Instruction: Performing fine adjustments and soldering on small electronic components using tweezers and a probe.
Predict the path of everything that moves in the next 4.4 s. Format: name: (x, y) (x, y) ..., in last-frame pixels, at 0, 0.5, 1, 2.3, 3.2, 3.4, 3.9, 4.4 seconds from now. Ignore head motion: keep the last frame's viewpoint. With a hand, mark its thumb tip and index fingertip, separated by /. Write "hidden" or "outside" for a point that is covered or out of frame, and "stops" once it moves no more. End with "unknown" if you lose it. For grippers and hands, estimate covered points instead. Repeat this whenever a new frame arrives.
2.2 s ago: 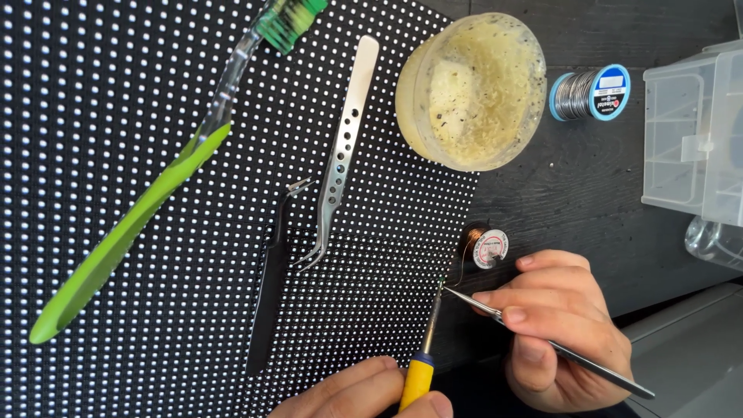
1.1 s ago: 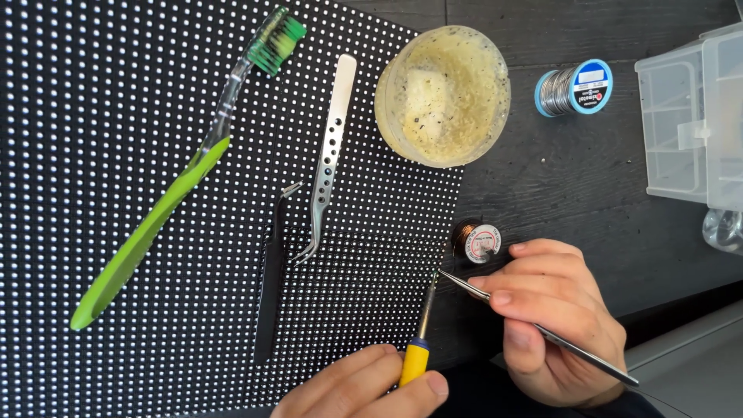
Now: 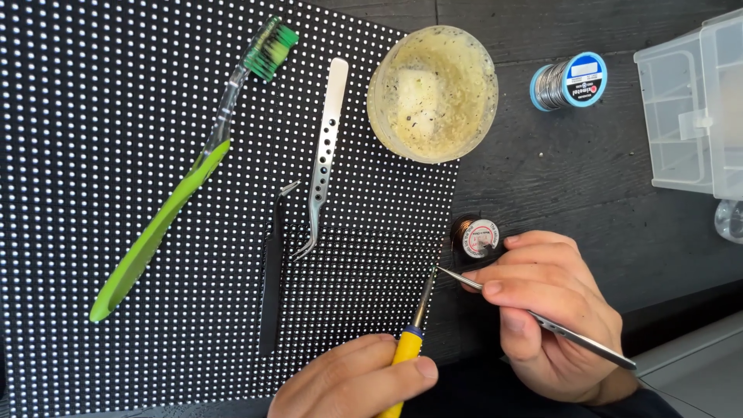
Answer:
yellow and blue soldering iron: (407, 349) (417, 355) (414, 349) (408, 347) outside outside hidden hidden
straight silver tweezers with holes: (539, 318) (544, 319) (547, 321) (550, 325) (574, 364) (591, 386) outside hidden
left hand: outside/(429, 367) (420, 401)/(444, 366) (412, 412)/(414, 410) outside outside outside unknown
right hand: (513, 308)/(491, 295) (517, 309)/(494, 296) (517, 307)/(497, 298) (517, 310)/(498, 301) (549, 364)/(522, 331) (570, 412)/(550, 365) outside (665, 411)/(675, 386)

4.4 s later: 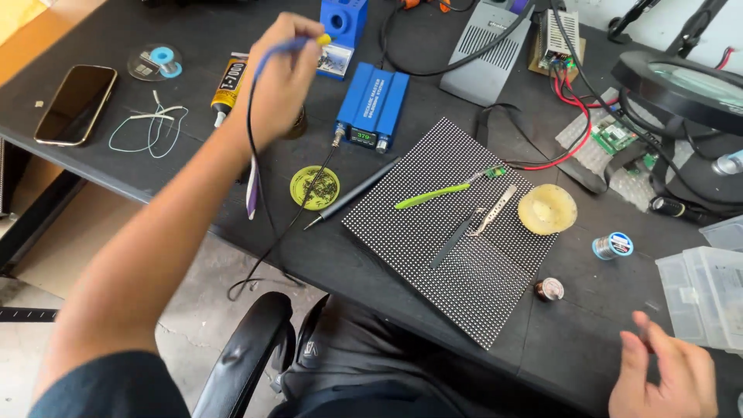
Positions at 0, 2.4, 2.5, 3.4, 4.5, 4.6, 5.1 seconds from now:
curved silver tweezers with holes: (495, 211) (495, 211) (495, 211) (495, 211) (501, 204) (505, 203) (500, 265)
black curved tweezers: (454, 238) (454, 238) (454, 238) (454, 238) (443, 204) (441, 201) (480, 188)
right hand: (633, 328)/(639, 320) (538, 277)/(540, 269) (539, 276)/(538, 269) (535, 275)/(538, 264) (541, 288)/(544, 274) (533, 299)/(536, 284) (557, 294)/(557, 286)

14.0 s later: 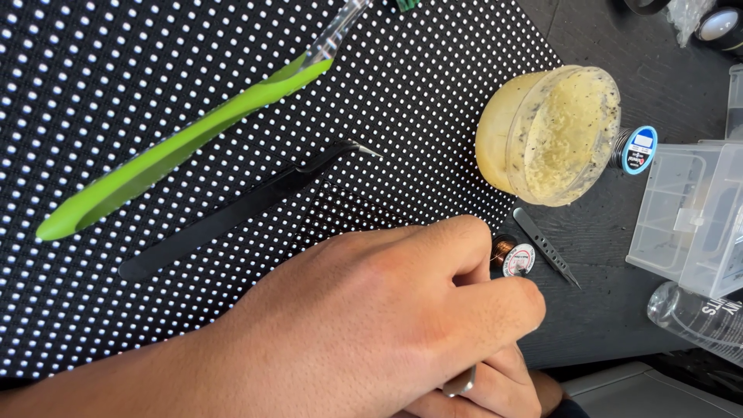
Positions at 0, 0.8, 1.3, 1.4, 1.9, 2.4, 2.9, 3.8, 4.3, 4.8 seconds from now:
curved silver tweezers with holes: (461, 382) (440, 381) (446, 370) (448, 370) (450, 374) (450, 377) (451, 378) (451, 379) (459, 377) (471, 380)
left hand: (445, 347)/(462, 340) (463, 330)/(454, 327) (477, 319)/(471, 323) (479, 321)/(476, 321) (506, 323)/(497, 321) (503, 331)/(495, 324) (509, 335)/(517, 311) (494, 327)/(483, 326) (489, 322)/(481, 323) (549, 283)/(522, 326)
right hand: (474, 333)/(451, 332) (461, 332)/(446, 327) (455, 361)/(432, 314) (455, 368)/(431, 317) (451, 374)/(434, 317) (459, 362)/(434, 315) (452, 370)/(437, 320) (449, 367)/(426, 323) (455, 358)/(426, 313) (427, 387)/(416, 367)

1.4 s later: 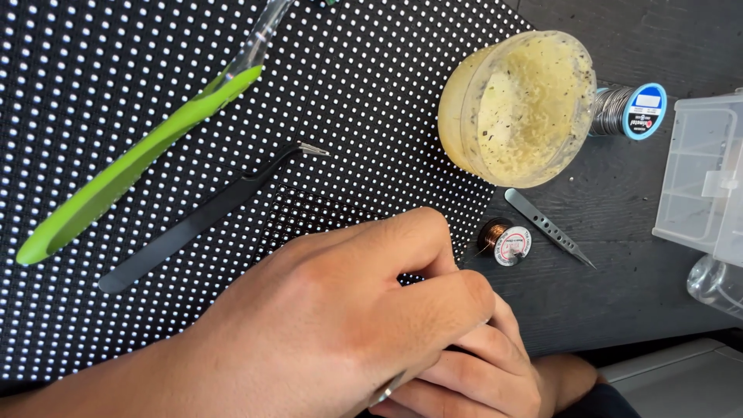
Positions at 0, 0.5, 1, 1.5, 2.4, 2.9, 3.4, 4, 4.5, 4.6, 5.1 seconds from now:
curved silver tweezers with holes: (388, 389) (387, 394) (387, 397) (388, 398) (387, 400) (395, 398) (390, 407) (382, 401) (366, 396) (380, 398) (384, 396)
left hand: (428, 333)/(417, 337) (453, 336)/(440, 335) (450, 345)/(438, 339) (455, 350)/(462, 324) (440, 341)/(424, 342) (435, 336)/(419, 340) (488, 295)/(454, 345) (481, 291)/(448, 336) (445, 318)/(429, 329) (439, 327)/(448, 326) (440, 333)/(453, 337)
right hand: (442, 372)/(417, 319) (436, 379)/(418, 319) (446, 365)/(417, 318) (444, 372)/(428, 320) (432, 371)/(406, 327) (443, 361)/(411, 315) (409, 393)/(390, 375) (398, 403)/(393, 382) stops

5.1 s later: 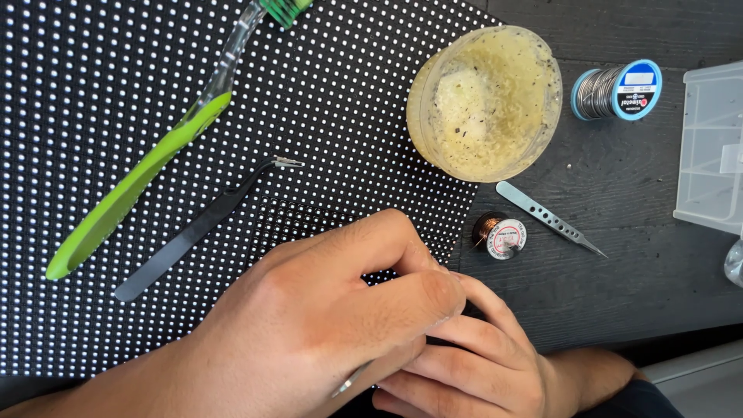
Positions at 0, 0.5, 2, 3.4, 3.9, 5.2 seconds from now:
left hand: (404, 324)/(413, 327) (410, 325)/(400, 324) (409, 321)/(416, 324) (403, 327)/(413, 323) (408, 330)/(417, 318) (403, 330)/(397, 335)

